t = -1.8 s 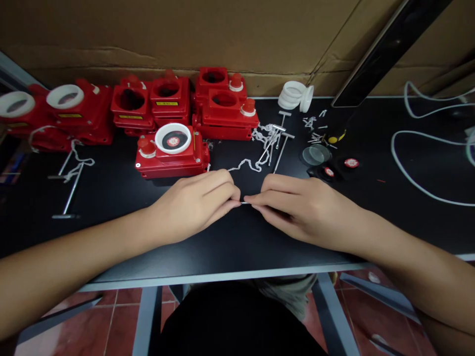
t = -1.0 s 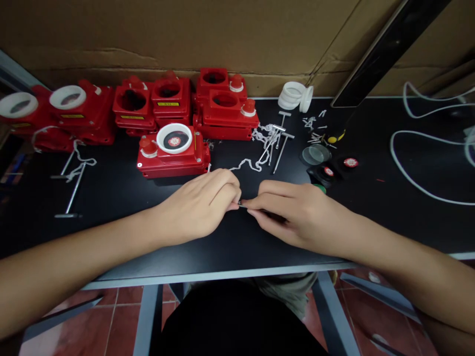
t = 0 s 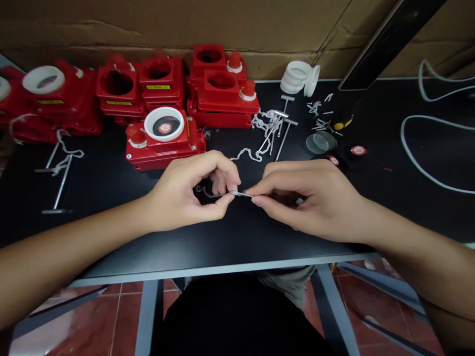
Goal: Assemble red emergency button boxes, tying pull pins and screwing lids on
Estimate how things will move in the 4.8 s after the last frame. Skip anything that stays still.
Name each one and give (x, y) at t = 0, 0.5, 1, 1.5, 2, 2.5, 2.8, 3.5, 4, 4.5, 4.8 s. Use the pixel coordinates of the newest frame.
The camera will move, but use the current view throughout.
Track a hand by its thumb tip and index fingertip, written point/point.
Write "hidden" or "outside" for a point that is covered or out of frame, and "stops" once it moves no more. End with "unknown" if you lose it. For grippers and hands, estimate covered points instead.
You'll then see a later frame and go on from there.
metal T-handle pull pin: (247, 196) (251, 199) (249, 203) (244, 216) (244, 220) (243, 224) (243, 222) (247, 207) (258, 189) (263, 193) (271, 190)
white string: (209, 193) (210, 188) (209, 188) (206, 164) (206, 165) (206, 168) (207, 168) (208, 163) (239, 188) (231, 212) (238, 206)
left hand: (231, 198)/(233, 193) (245, 199)/(248, 204) (231, 203)/(235, 209) (228, 208)/(231, 225) (228, 213)/(231, 230) (230, 215)/(228, 235) (225, 214)/(228, 232) (233, 215)/(238, 204) (247, 207)/(232, 186) (261, 210)/(219, 186) (258, 217)/(224, 189)
right hand: (255, 199)/(246, 205) (256, 203)/(251, 213) (255, 207)/(251, 215) (253, 217)/(253, 228) (255, 220)/(252, 230) (253, 222)/(248, 232) (252, 221)/(251, 231) (254, 210)/(252, 218) (260, 194)/(259, 202) (252, 206)/(254, 206) (241, 207)/(241, 207)

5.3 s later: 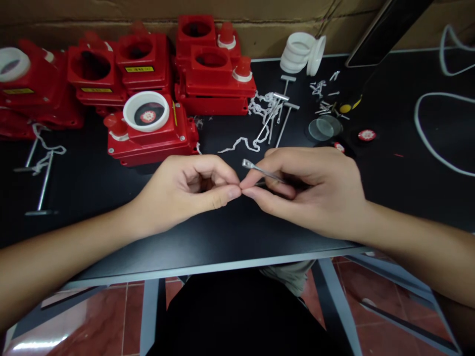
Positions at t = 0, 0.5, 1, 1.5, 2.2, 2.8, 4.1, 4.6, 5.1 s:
metal T-handle pull pin: (270, 176) (261, 179) (248, 189) (248, 189) (247, 180) (243, 187) (243, 191) (242, 198) (241, 194)
white string: (199, 150) (212, 180) (208, 179) (208, 179) (215, 178) (213, 180) (199, 154) (200, 157) (210, 171)
left hand: (247, 200)/(236, 197) (246, 193)/(219, 190) (247, 193)/(219, 192) (242, 192)/(218, 193) (250, 197)/(224, 187) (224, 184)/(222, 187) (224, 190)/(216, 198) (224, 193)/(216, 198) (233, 226)/(222, 233)
right hand: (243, 191)/(243, 194) (264, 178)/(264, 203) (253, 191)/(251, 208) (253, 188)/(250, 207) (258, 183)/(256, 193) (253, 190)/(252, 197) (250, 192)/(252, 200) (247, 199)/(252, 209) (248, 195)/(253, 201)

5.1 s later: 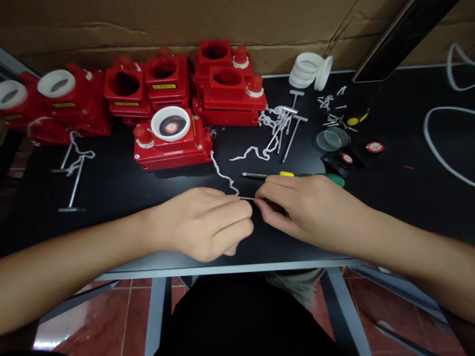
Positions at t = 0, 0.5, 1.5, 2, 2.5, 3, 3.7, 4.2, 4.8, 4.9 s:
metal T-handle pull pin: (251, 199) (258, 193) (265, 188) stops
white string: (223, 176) (216, 177) (251, 168) (229, 162) (236, 166) (242, 175) (248, 174) (254, 170) stops
left hand: (245, 229)/(233, 236) (236, 239)/(241, 256) (254, 185)/(239, 198) (234, 174)/(249, 166) (242, 174)/(258, 163) (246, 187)/(247, 188) (241, 190)/(245, 187) (237, 187)/(248, 191) (241, 189)/(262, 191) (242, 190)/(259, 195)
right hand: (258, 200)/(263, 207) (249, 202)/(241, 190) (279, 122)/(255, 151) (253, 163)/(240, 168) (254, 166)/(245, 169) (251, 172)/(240, 177) (251, 164)/(258, 159) (256, 157)/(266, 151) (259, 150)/(267, 145) (258, 150)/(265, 148)

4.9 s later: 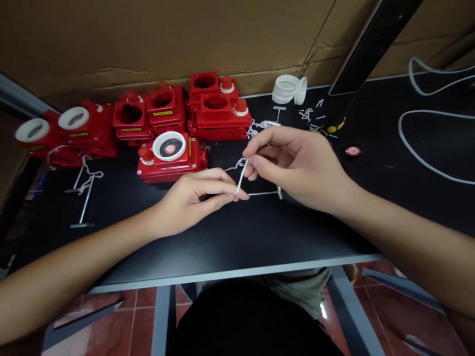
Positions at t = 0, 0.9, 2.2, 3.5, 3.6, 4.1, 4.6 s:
metal T-handle pull pin: (260, 194) (260, 194) (260, 194) hidden hidden (259, 211) (244, 205)
white string: (242, 177) (228, 179) (238, 190) (246, 192) (246, 193) (239, 192) (229, 171)
left hand: (235, 198)/(250, 201) (240, 187)/(232, 187) (222, 194)/(234, 206) (238, 200)/(235, 212) (241, 201)/(232, 216) (244, 215)/(248, 216) (233, 182)/(232, 172)
right hand: (245, 163)/(249, 160) (245, 183)/(252, 201) (250, 191)/(256, 193) (231, 206)/(253, 197) (233, 207)/(254, 198) (228, 184)/(249, 180) (239, 188)/(236, 195)

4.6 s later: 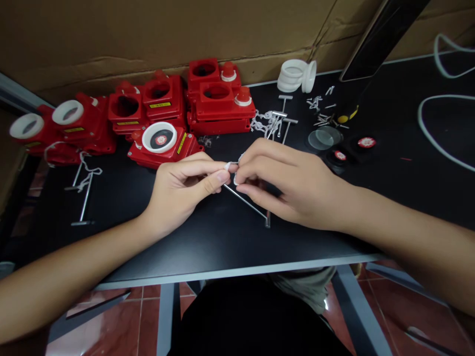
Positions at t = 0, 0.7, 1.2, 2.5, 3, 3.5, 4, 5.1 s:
metal T-handle pull pin: (247, 203) (253, 210) (251, 210) (255, 215) (255, 214) (252, 213) (251, 209) (249, 207)
white string: (231, 166) (234, 184) (234, 185) (243, 196) (241, 189) (238, 187) (234, 182) (232, 184)
left hand: (235, 178)/(234, 168) (247, 190)/(235, 195) (248, 192)/(235, 196) (253, 199)/(243, 202) (247, 197)/(243, 200) (245, 194)/(237, 196) (245, 189)/(237, 194) (244, 193)/(234, 185)
right hand: (242, 185)/(238, 191) (234, 188)/(240, 192) (225, 196)/(246, 186) (224, 197)/(241, 194) (221, 193)/(245, 188) (240, 187)/(235, 192) (240, 185)/(240, 195) (232, 192)/(240, 192)

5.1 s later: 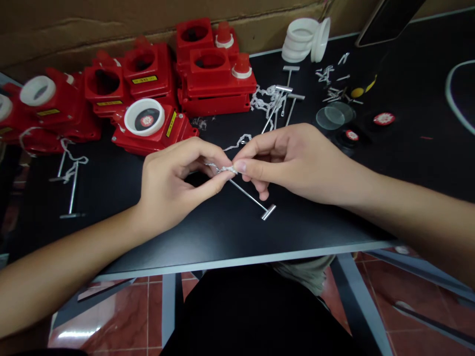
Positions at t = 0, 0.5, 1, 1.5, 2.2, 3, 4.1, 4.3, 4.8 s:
metal T-handle pull pin: (247, 195) (247, 194) (251, 198) (250, 196) (252, 195) (253, 196) (279, 215) (279, 215) (279, 219)
white string: (229, 169) (227, 167) (234, 165) (236, 169) (238, 174) (234, 179) (226, 188) stops
left hand: (241, 179)/(231, 171) (253, 184)/(232, 174) (250, 175)/(233, 175) (250, 186)/(235, 173) (232, 182)/(246, 181) (218, 197)/(237, 192) (230, 199)/(233, 197) (226, 188)/(224, 190) (227, 188)/(225, 187)
right hand: (229, 179)/(237, 179) (219, 187)/(238, 177) (233, 175)/(242, 172) (240, 171)/(245, 178) (226, 181)/(241, 184) (226, 184)/(239, 191) (228, 197)/(237, 194) (231, 197)/(242, 193) (229, 189)/(240, 193)

